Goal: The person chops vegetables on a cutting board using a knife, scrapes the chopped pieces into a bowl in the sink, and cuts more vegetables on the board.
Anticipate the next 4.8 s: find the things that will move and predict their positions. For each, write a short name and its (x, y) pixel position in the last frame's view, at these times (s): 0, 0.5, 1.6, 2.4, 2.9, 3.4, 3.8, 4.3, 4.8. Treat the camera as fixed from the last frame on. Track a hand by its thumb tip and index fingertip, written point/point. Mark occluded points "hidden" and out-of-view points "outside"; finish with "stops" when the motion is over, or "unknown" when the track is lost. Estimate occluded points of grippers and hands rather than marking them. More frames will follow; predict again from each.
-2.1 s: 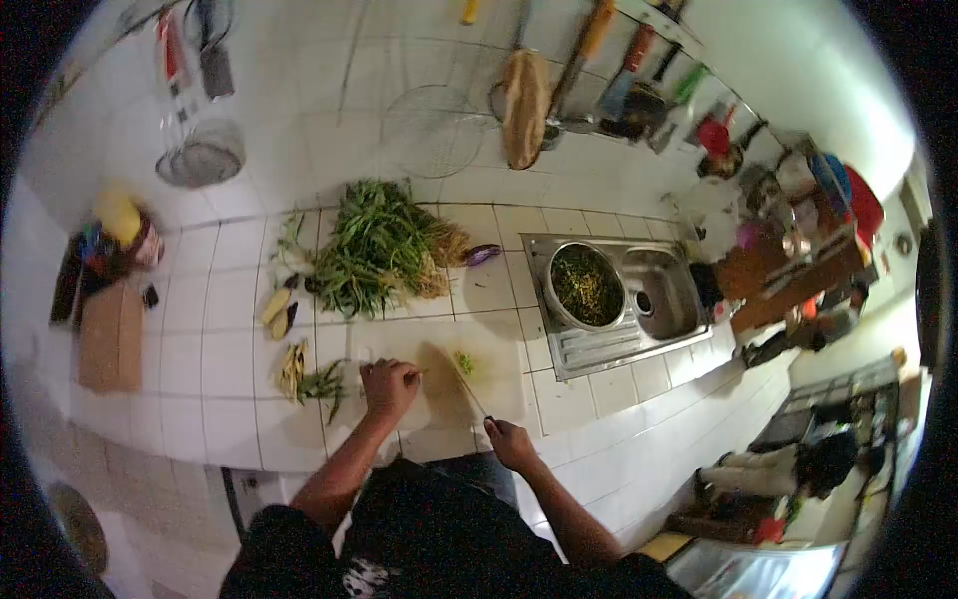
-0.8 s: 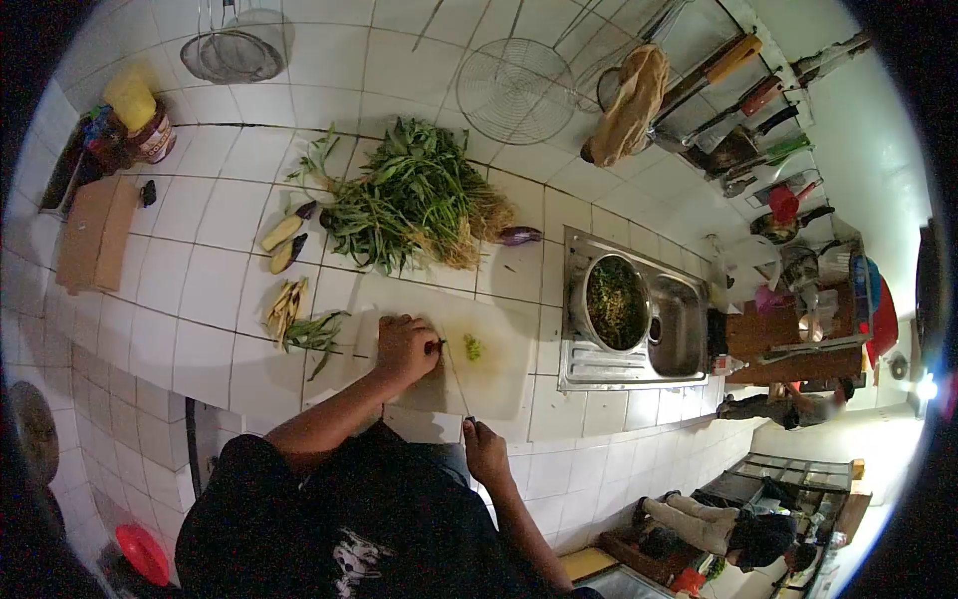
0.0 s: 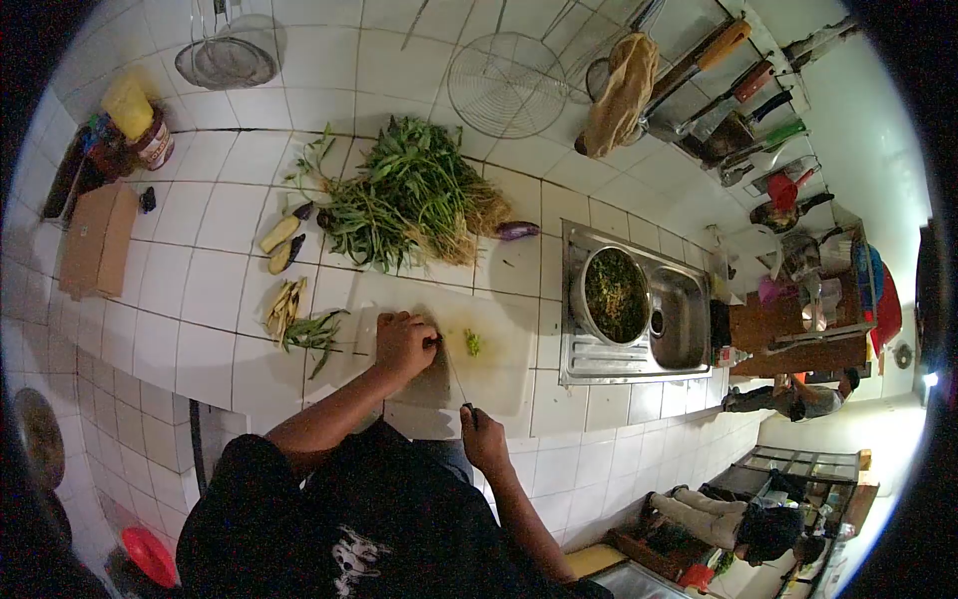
kitchen knife: (457, 382) (455, 383) (451, 381) (445, 393) (448, 392) (449, 390) (444, 392) (439, 398) (454, 392)
green vegetable stalk: (434, 340) (432, 342) (430, 341) (421, 347) (420, 344) (419, 347) (416, 349) (414, 348) (428, 339)
left hand: (431, 345)/(431, 339) (428, 350)/(430, 340) (420, 352)/(423, 342) (413, 352)/(415, 343) (413, 353)/(415, 344) (410, 354)/(415, 344) (408, 355)/(411, 346) (405, 355)/(408, 345) (418, 345)/(424, 336)
right hand: (465, 410)/(467, 420) (464, 409)/(466, 421) (455, 408)/(460, 416) (452, 421)/(455, 430) (456, 424)/(460, 431) (453, 421)/(457, 428) (450, 419)/(453, 427) (449, 428)/(452, 437) (459, 423)/(461, 434)

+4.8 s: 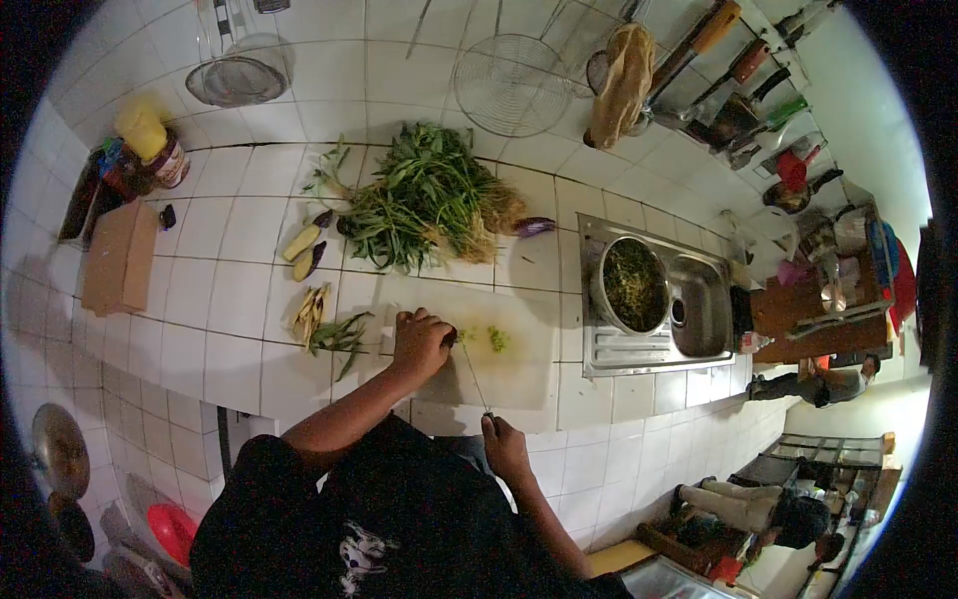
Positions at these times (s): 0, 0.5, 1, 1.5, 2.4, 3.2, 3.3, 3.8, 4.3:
kitchen knife: (479, 388) (454, 381) (500, 385) (493, 389) (501, 384) (498, 376) (496, 380) (492, 391) (507, 389)
leafy green sprig: hidden hidden hidden hidden (359, 327) (456, 343) (458, 342) (465, 341) (469, 342)
left hand: (442, 343)/(448, 334) (423, 346)/(419, 339) (428, 349)/(423, 343) (423, 342)/(416, 315) (363, 333)/(357, 319) (448, 352)/(449, 344) (451, 351)/(452, 341) (453, 343)/(451, 338) (454, 342)/(452, 323)
right hand: (485, 417)/(488, 428) (466, 411)/(468, 421) (506, 412)/(501, 422) (500, 424)/(499, 437) (508, 420)/(508, 429) (504, 409)/(506, 422) (502, 412)/(504, 423) (500, 416)/(504, 429) (515, 416)/(509, 434)

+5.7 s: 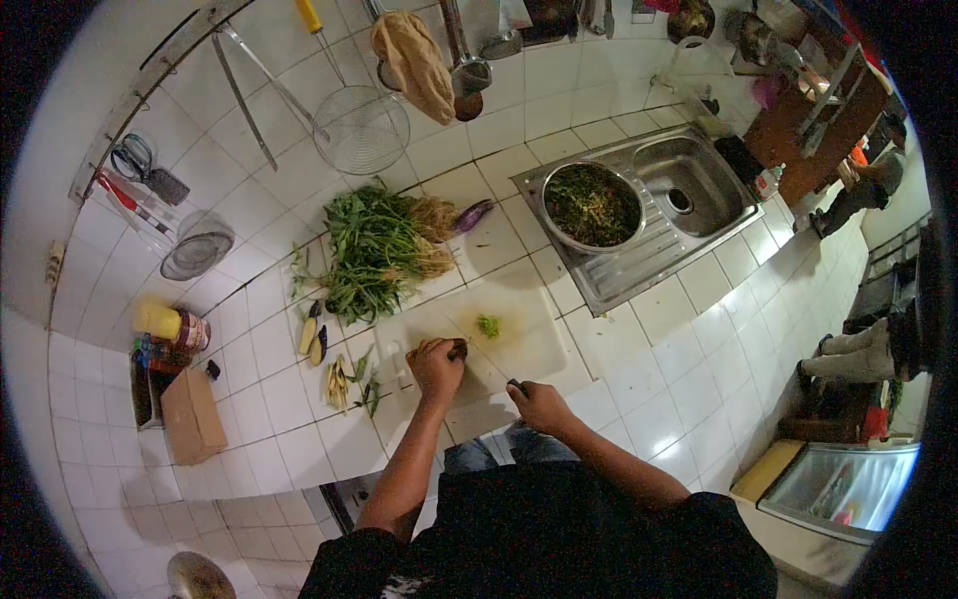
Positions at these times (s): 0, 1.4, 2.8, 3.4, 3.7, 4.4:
leafy green sprig: (458, 350) (459, 348) (457, 340) (459, 343) (444, 337) (460, 335)
left hand: (458, 352)/(453, 343) (468, 346)/(456, 340) (465, 344)/(457, 338) (456, 351)/(453, 342) (449, 333)/(447, 327) (459, 340)/(460, 332)

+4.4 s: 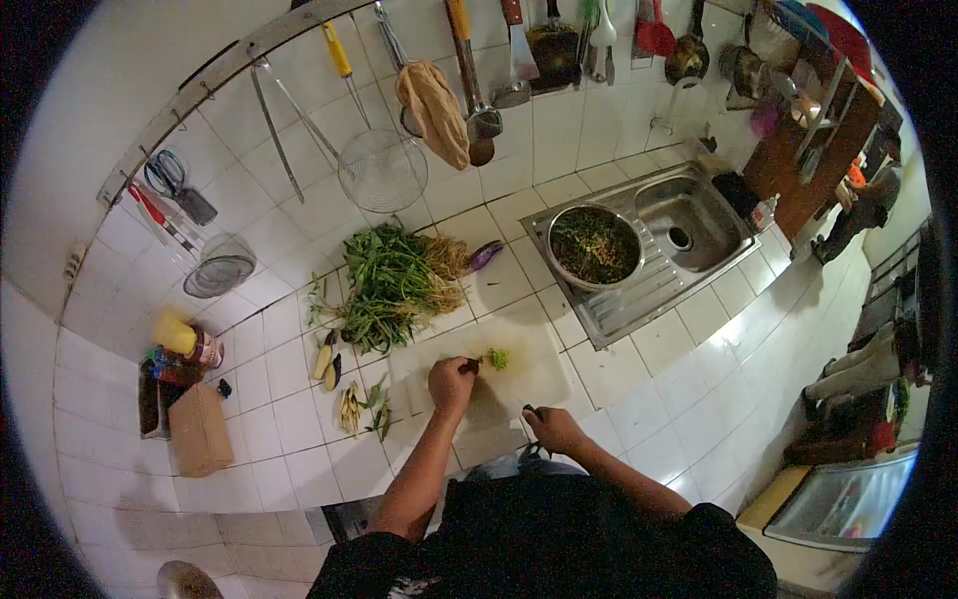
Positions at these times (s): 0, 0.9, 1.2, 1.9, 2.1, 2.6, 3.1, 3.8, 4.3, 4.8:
kitchen knife: (509, 392) (502, 394) (497, 395) (497, 392) (497, 394) (484, 399) (500, 393) (495, 385) (503, 383) (509, 384)
leafy green sprig: (470, 365) (462, 369) (459, 377) (459, 377) (455, 381) (454, 382) (460, 374) (463, 379) (465, 381) hidden
left hand: (469, 371)/(469, 363) (463, 375)/(459, 366) (458, 382)/(456, 373) (463, 384)/(455, 377) (456, 384)/(453, 379) (456, 386)/(452, 380) (459, 375)/(457, 372) (464, 383)/(459, 376) (465, 384)/(461, 378) (450, 383)/(444, 373)
right hand: (524, 411)/(537, 424) (517, 419)/(533, 434) (512, 417)/(530, 431) (513, 414)/(525, 425) (514, 417)/(527, 429) (498, 416)/(515, 426) (518, 414)/(534, 423) (515, 399)/(531, 403) (527, 392)/(545, 398) (533, 395)/(550, 404)

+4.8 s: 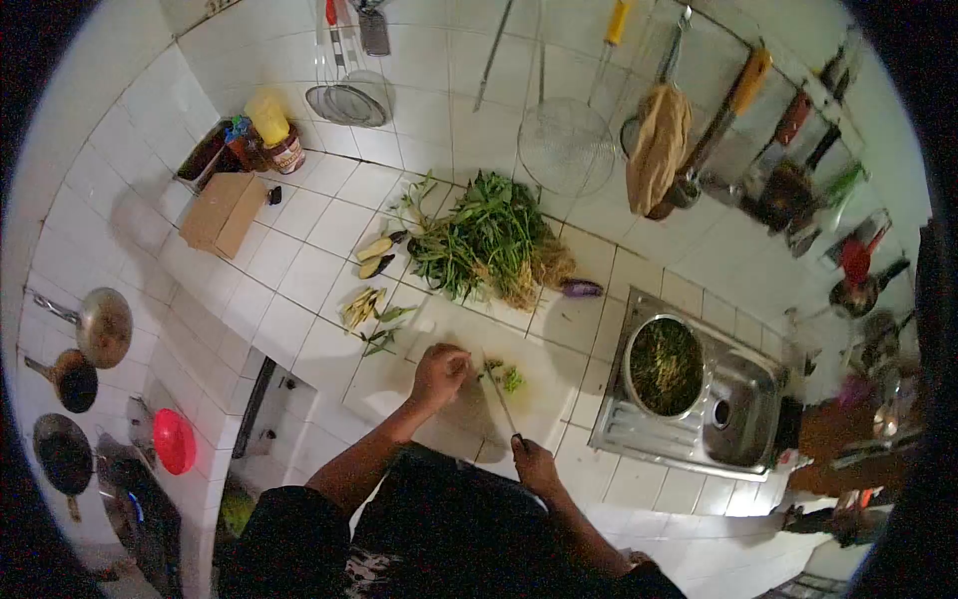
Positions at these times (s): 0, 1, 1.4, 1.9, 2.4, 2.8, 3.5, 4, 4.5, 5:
kitchen knife: (504, 410) (548, 406) (547, 405) (507, 391) (511, 396) (506, 413) (498, 414) (509, 416) (501, 406) (520, 406)
small green leafy stem: hidden (378, 344) (380, 342) (384, 339) (386, 330) (469, 374) (472, 370) (482, 375) (475, 376) (489, 372)
left hand: (462, 367)/(465, 355) (516, 394)/(518, 360) (415, 358)/(412, 338) (403, 367)/(404, 354) (396, 345)/(395, 340) (472, 374)/(469, 368) (472, 372)/(471, 366) (475, 377)/(477, 367) (473, 376)/(471, 370) (486, 376)/(488, 362)
right hand: (514, 437)/(517, 453) (542, 438)/(538, 454) (544, 437)/(538, 453) (513, 427)/(512, 444) (518, 432)/(516, 441) (513, 441)/(516, 450) (510, 441)/(514, 452) (520, 445)/(524, 457) (512, 437)/(516, 449) (527, 431)/(529, 443)

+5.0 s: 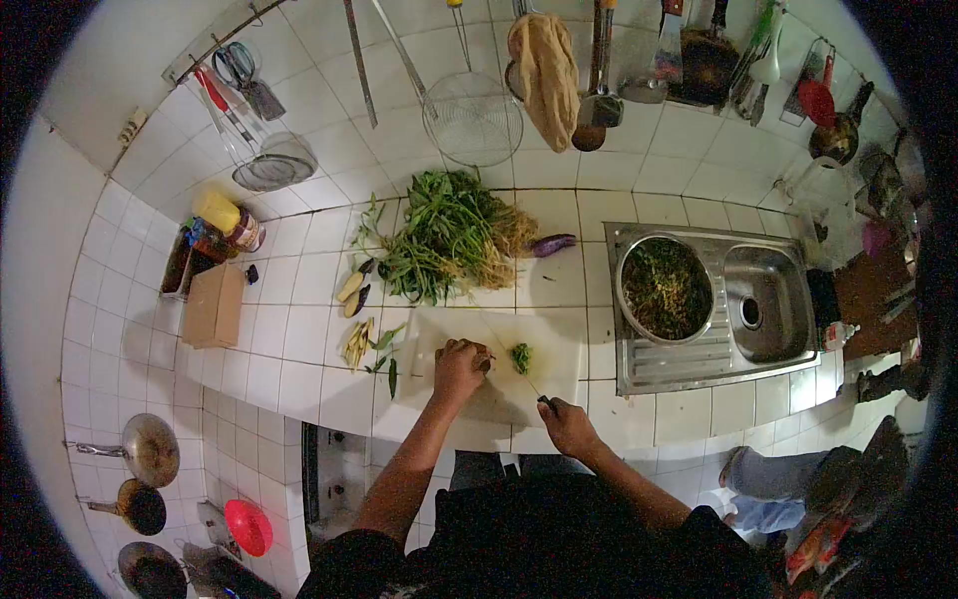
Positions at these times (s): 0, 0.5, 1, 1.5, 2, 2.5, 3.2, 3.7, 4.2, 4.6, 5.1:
kitchen knife: (527, 382) (527, 388) (524, 395) (521, 390) (528, 385) (517, 393) (509, 386) (514, 391) (501, 384) (504, 397) (504, 401)
narrow dark green leaf: (392, 377) (392, 377) (392, 377) (392, 377) (392, 377) (392, 377) (392, 377) (393, 371) (395, 364) (478, 367) (481, 364)
left hand: (487, 364)/(484, 350) (485, 373)/(482, 360) (486, 371)/(483, 365) (482, 366)/(479, 358) (484, 363)/(479, 356) (476, 401)/(448, 354) (480, 395)/(466, 352) (404, 364)/(395, 346) (398, 365)/(394, 363) (475, 369)/(477, 363) (479, 368)/(479, 360)
right hand: (540, 404)/(551, 415) (544, 411)/(556, 422) (542, 419)/(555, 430) (543, 414)/(557, 424) (542, 409)/(551, 419) (524, 420)/(534, 433) (514, 423)/(523, 438) (517, 420)/(524, 433) (502, 413)/(514, 426) (507, 426)/(517, 442) (507, 430)/(518, 444)

